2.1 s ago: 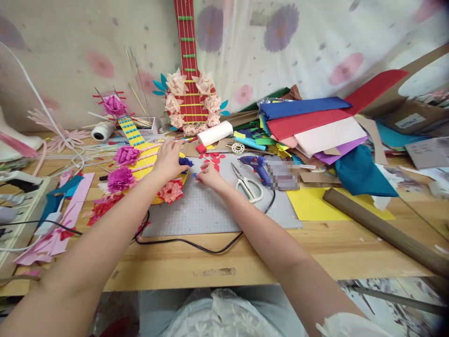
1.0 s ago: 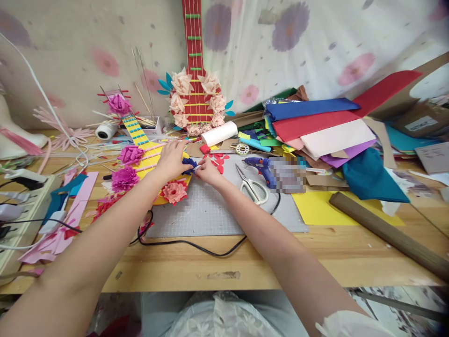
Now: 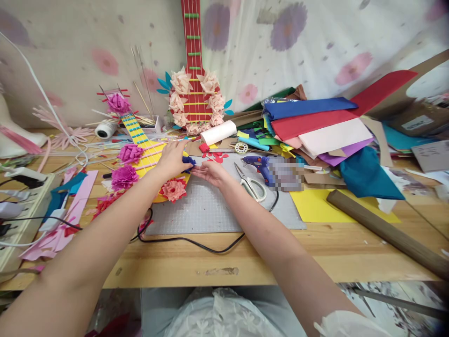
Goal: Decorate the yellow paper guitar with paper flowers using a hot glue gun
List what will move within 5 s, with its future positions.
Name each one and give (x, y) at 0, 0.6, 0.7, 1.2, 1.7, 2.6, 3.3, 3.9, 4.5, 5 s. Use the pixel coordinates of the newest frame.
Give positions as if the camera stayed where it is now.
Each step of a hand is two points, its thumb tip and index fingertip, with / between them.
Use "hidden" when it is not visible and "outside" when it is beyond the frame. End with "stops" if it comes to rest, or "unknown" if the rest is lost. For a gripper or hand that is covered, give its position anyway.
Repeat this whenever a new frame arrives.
blue hot glue gun: (260, 165) (260, 165) (260, 165) (260, 165) (260, 165) (260, 165) (260, 165) (259, 164) (243, 176) (242, 177)
left hand: (191, 163)/(190, 142) (212, 172)/(218, 161) (216, 180)/(221, 169) (217, 184)/(222, 172) (218, 182)/(220, 172) (215, 182)/(218, 174) (217, 181)/(217, 174) (214, 179)/(211, 174) stops
right hand: (200, 168)/(199, 161) (226, 172)/(229, 168) (229, 175)/(231, 172) (225, 183)/(223, 174) (223, 182)/(224, 171) (227, 179)/(229, 169) (229, 179)/(229, 171) (253, 170)/(261, 169) (236, 182)/(238, 181) (235, 183)/(236, 179)

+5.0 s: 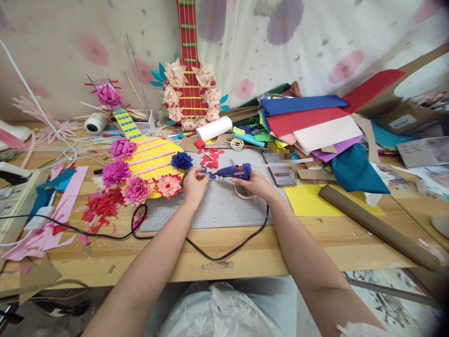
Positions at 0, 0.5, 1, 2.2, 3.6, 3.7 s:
blue hot glue gun: (237, 172) (237, 172) (238, 170) (252, 159) stops
small blue paper petal: (212, 176) (213, 176) (213, 176) (212, 172) (199, 164) (198, 166)
left hand: (208, 175)/(205, 171) (208, 175)/(206, 171) (209, 176)/(206, 172) (210, 173)/(207, 171) (188, 168)/(184, 144) (183, 169)/(182, 141)
right hand: (231, 179)/(232, 175) (231, 179)/(231, 174) (232, 178)/(232, 175) (250, 173)/(258, 173) (197, 163)/(207, 166) (196, 165)/(207, 167)

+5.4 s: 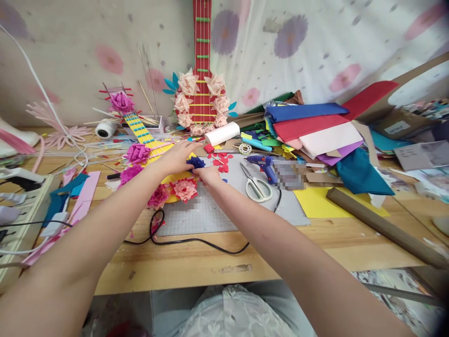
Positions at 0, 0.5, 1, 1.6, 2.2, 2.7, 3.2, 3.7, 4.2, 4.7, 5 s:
blue hot glue gun: (264, 164) (264, 164) (264, 164) (264, 164) (264, 164) (264, 164) (264, 164) (264, 162) (255, 172) (251, 175) (250, 176)
left hand: (193, 165)/(202, 145) (193, 175)/(203, 148) (194, 169)/(211, 155) (198, 153)/(210, 140) (221, 183)/(225, 174) (221, 184)/(223, 172) (225, 180)/(220, 169) (223, 177)/(215, 170) stops

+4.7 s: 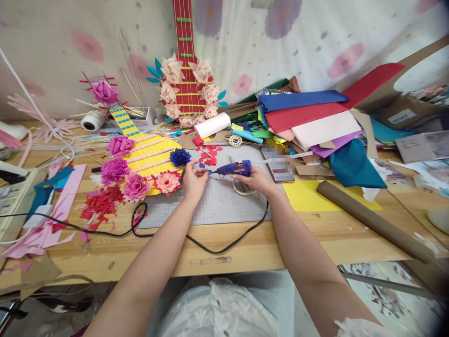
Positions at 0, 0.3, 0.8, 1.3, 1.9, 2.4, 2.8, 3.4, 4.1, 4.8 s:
blue hot glue gun: (236, 168) (236, 169) (236, 168) (241, 164) (254, 156) stops
small blue paper petal: (210, 172) (210, 172) (210, 173) (211, 172) (210, 166) (212, 162) (216, 158) (208, 164) (193, 168) (174, 169)
left hand: (208, 172)/(199, 163) (208, 172)/(199, 163) (209, 173)/(200, 163) (210, 172)/(200, 163) (207, 167)/(195, 157) (210, 164)/(206, 165) (213, 162)/(203, 155) (176, 150)/(177, 143) (175, 157)/(187, 144) (176, 158)/(185, 138)
right hand: (231, 177)/(232, 172) (231, 176)/(232, 174) (231, 175)/(231, 171) (235, 170)/(236, 168) (249, 160)/(260, 160) (214, 163)/(217, 162) (215, 156)/(219, 160) (205, 165)/(210, 163) (194, 167)/(199, 165) (179, 172)/(176, 172)

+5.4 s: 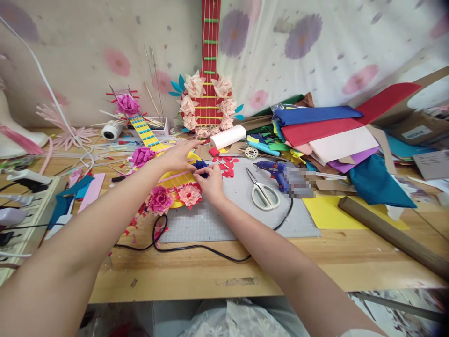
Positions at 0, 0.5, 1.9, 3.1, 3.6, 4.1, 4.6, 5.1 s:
left hand: (196, 168)/(203, 144) (193, 172)/(203, 147) (192, 170)/(213, 156) (204, 161)/(203, 162) (206, 157)/(204, 158) (206, 155)/(199, 157) (204, 173)/(202, 172) (207, 139)/(204, 140)
right hand: (195, 173)/(195, 174) (197, 172)/(197, 173) (233, 179)/(237, 176) (235, 182)/(231, 182) (258, 191)/(258, 187) stops

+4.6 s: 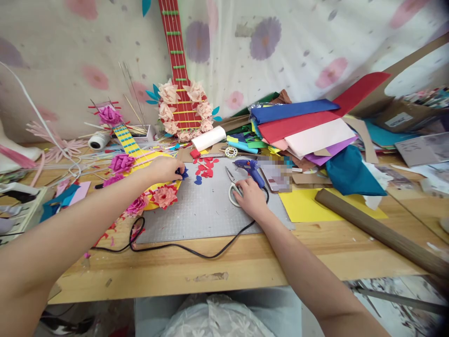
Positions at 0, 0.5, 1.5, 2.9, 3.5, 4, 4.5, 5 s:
small blue paper petal: (198, 181) (198, 181) (198, 181) (200, 181) (208, 181) stops
left hand: (180, 176)/(180, 175) (178, 144)/(176, 145) (236, 183)/(237, 179) (203, 183)/(203, 179) (210, 183)/(208, 178) (207, 180)/(205, 179) (202, 179)/(203, 180) (204, 181)/(206, 182)
right hand: (235, 191)/(235, 186) (235, 191)/(235, 186) (239, 189)/(237, 178) (237, 186)/(236, 186) (210, 179)/(214, 176) (208, 178)/(212, 176) (212, 175)/(211, 178) (209, 178)/(211, 174)

